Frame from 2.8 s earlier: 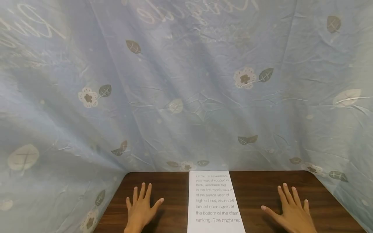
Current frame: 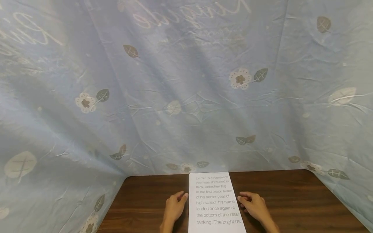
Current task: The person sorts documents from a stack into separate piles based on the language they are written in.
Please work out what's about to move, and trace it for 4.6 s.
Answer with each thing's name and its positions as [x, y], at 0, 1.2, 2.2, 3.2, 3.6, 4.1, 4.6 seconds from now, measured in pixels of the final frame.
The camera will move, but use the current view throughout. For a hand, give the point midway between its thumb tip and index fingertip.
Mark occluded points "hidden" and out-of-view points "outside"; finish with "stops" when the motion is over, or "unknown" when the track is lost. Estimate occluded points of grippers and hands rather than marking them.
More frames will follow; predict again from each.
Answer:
white sheet with English text: [214, 201] [214, 200] [214, 199] [212, 197] [213, 198] [222, 200] [229, 201]
left hand: [185, 192] [192, 195] [191, 194] [188, 194] [189, 195] [196, 197] [202, 199]
right hand: [238, 195] [234, 198] [233, 196] [233, 194] [235, 195] [243, 197] [250, 198]

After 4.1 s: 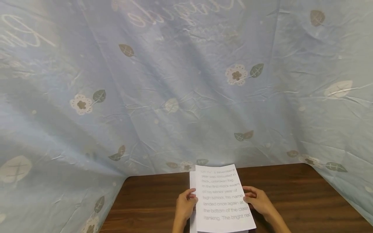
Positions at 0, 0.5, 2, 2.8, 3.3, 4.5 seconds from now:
white sheet with English text: [221, 195] [228, 196] [252, 199] [263, 201] [269, 202] [274, 205]
left hand: [196, 193] [202, 195] [225, 197] [237, 200] [242, 202] [247, 204]
right hand: [242, 192] [248, 193] [275, 197] [286, 200] [291, 201] [296, 202]

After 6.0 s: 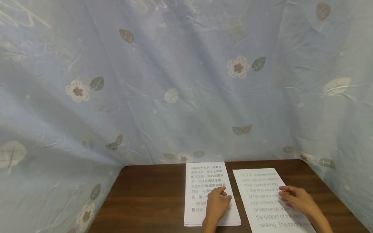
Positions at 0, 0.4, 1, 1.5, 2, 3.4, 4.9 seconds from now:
left hand: [228, 191] [217, 190] [200, 188] [192, 188] [188, 189] [187, 190] [179, 190]
right hand: [278, 190] [264, 187] [250, 187] [241, 187] [237, 187] [230, 192] [223, 191]

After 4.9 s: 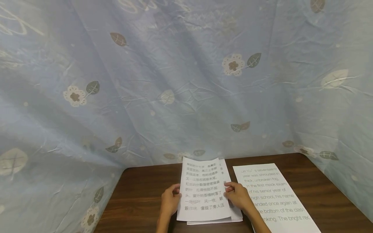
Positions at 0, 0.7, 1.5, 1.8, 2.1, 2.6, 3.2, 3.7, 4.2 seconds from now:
white sheet with Chinese text: [202, 188] [192, 191] [179, 194] [173, 196] [170, 197] [165, 199] [161, 199] [161, 201] [161, 203]
left hand: [180, 189] [169, 192] [157, 196] [151, 198] [148, 200] [142, 203] [139, 204] stops
right hand: [224, 189] [214, 191] [200, 194] [195, 196] [192, 198] [186, 200] [182, 202] stops

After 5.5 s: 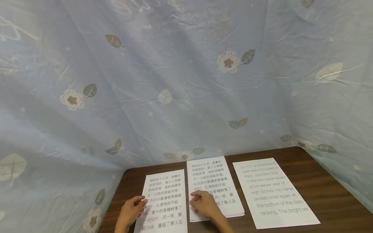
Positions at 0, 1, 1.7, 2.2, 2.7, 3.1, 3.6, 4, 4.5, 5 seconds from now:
left hand: [146, 198] [175, 187] [188, 184] [189, 186] [189, 188] [190, 189] [190, 188] [189, 188] [189, 187] [187, 184]
right hand: [190, 198] [214, 189] [228, 184] [235, 183] [234, 186] [233, 187] [233, 187] [232, 187] [232, 186] [231, 183]

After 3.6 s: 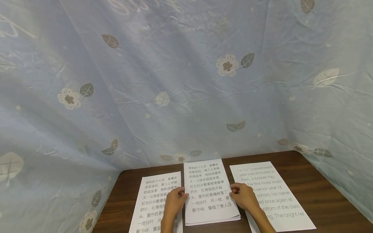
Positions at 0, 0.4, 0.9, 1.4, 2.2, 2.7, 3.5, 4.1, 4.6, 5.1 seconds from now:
white sheet with Chinese text: [207, 189] [207, 189] [207, 188] [206, 186] [201, 184] [193, 185] [182, 192] [173, 194] [169, 196] [166, 200]
left hand: [186, 190] [186, 191] [185, 189] [183, 187] [177, 188] [170, 190] [158, 195] [150, 197] [146, 199] [143, 202]
right hand: [230, 190] [229, 190] [229, 189] [228, 186] [223, 187] [217, 189] [205, 194] [197, 196] [192, 197] [189, 199]

